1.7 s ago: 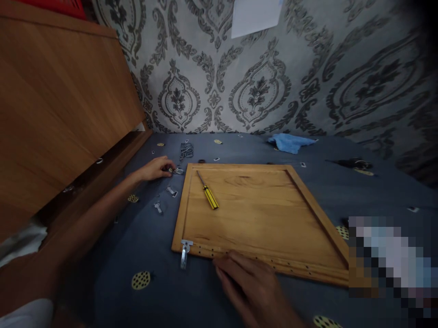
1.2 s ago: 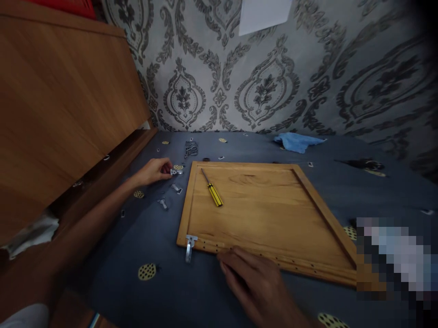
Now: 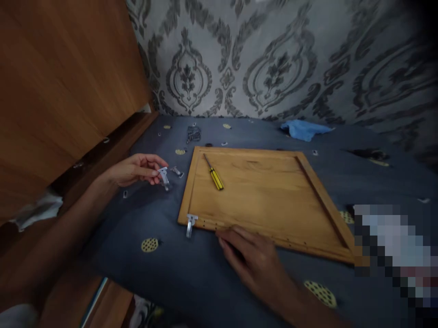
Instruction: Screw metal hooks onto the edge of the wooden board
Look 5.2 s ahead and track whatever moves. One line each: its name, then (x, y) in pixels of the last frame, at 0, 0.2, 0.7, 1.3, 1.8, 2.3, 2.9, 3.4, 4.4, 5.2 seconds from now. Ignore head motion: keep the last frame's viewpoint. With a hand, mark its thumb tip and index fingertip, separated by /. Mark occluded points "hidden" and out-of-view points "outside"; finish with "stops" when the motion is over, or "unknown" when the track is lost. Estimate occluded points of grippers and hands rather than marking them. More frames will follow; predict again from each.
silver metal hook: (164, 176) (183, 228) (202, 261) (209, 254) (206, 228) stops
left hand: (162, 178)/(167, 168) (181, 227)/(188, 214) (207, 255)/(210, 251) (207, 275)/(213, 240) (206, 241)/(207, 222) (203, 240)/(205, 221) (206, 242)/(209, 221) (207, 242)/(209, 221) (208, 244)/(210, 221) (207, 247)/(208, 217)
right hand: (225, 235)/(214, 236) (219, 246)/(211, 243) (205, 266)/(203, 277) (206, 247)/(212, 260) (226, 234)/(220, 239) (218, 239)/(206, 227) (216, 238)/(205, 229) (216, 237)/(204, 230) (218, 236)/(206, 230) (215, 239)/(206, 234)

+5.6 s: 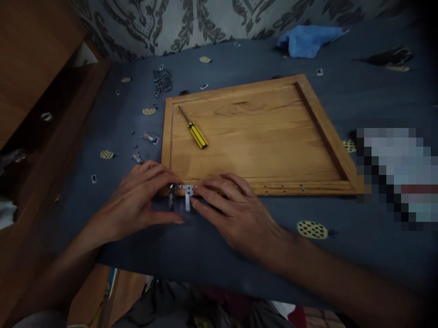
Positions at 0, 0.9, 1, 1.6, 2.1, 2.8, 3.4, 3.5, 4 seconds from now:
left hand: (188, 219)/(181, 186) (193, 213)/(190, 190) (193, 212)/(189, 191) (188, 221)/(181, 174) (169, 212)/(165, 179) (177, 216)/(177, 185) (180, 217)/(178, 188) (181, 220)/(178, 187) (191, 220)/(186, 189)
right hand: (203, 204)/(192, 203) (214, 199)/(196, 195) (214, 200)/(195, 197) (207, 205)/(191, 198) (208, 205)/(190, 197) (209, 207)/(186, 200) (211, 206)/(188, 197) (211, 205)/(188, 197) (208, 208)/(183, 197)

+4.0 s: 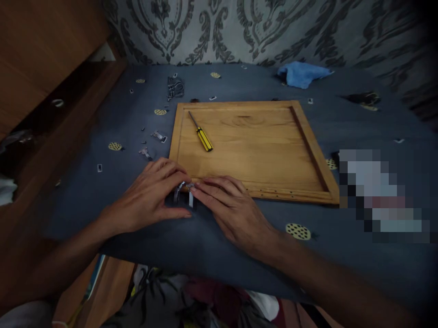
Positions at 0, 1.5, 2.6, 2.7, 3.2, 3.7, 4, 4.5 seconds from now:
left hand: (194, 214)/(191, 186) (196, 206)/(195, 185) (198, 206)/(197, 186) (197, 206)/(197, 186) (194, 210)/(189, 183) (181, 204)/(183, 184) (184, 203)/(183, 186) (191, 211)/(188, 180)

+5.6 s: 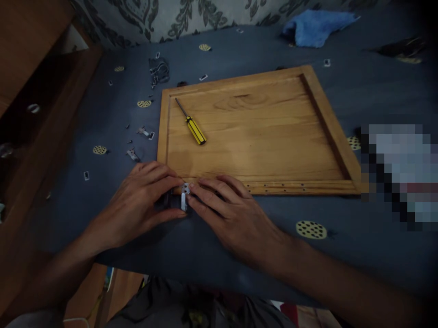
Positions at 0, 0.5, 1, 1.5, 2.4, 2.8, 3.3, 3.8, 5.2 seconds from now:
left hand: (189, 211)/(185, 188) (190, 211)/(185, 189) (190, 212)/(184, 191) (190, 211)/(185, 190) (191, 210)/(185, 191) (191, 211)/(185, 192) (184, 217)/(178, 178) (185, 221)/(180, 185) (174, 208)/(178, 189)

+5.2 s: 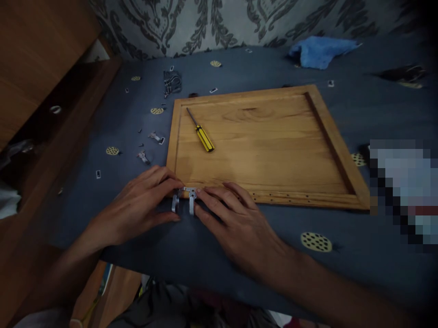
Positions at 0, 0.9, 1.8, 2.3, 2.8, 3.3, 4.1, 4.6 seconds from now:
left hand: (181, 211)/(185, 193) (183, 218)/(185, 186) (197, 217)/(194, 192) (199, 217)/(194, 193) (199, 217)/(194, 193) (197, 215)/(193, 195) (199, 216)/(194, 193) (187, 217)/(186, 187)
right hand: (203, 214)/(191, 206) (204, 214)/(192, 207) (201, 216)/(192, 207) (201, 216)/(192, 206) (202, 216)/(192, 207) (212, 212)/(198, 209) (206, 213)/(192, 203) (204, 212)/(190, 204)

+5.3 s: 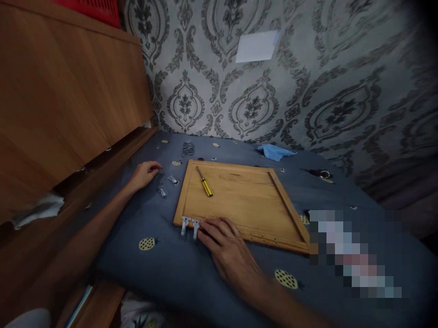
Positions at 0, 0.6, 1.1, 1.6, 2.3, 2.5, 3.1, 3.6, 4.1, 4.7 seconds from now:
silver metal hook: (172, 179) (174, 174) (174, 169) stops
small screw: hidden hidden hidden (162, 173) (191, 203) (198, 216) (199, 218) (199, 218) (200, 217) hidden
left hand: (166, 170)/(164, 168) (175, 174)/(174, 170) (163, 171)/(162, 166) (161, 173)/(161, 172) (190, 201)/(187, 203) (198, 215)/(195, 218) (198, 217)/(195, 220) (200, 219)/(195, 221) (201, 214)/(197, 216) (198, 218)/(195, 220)

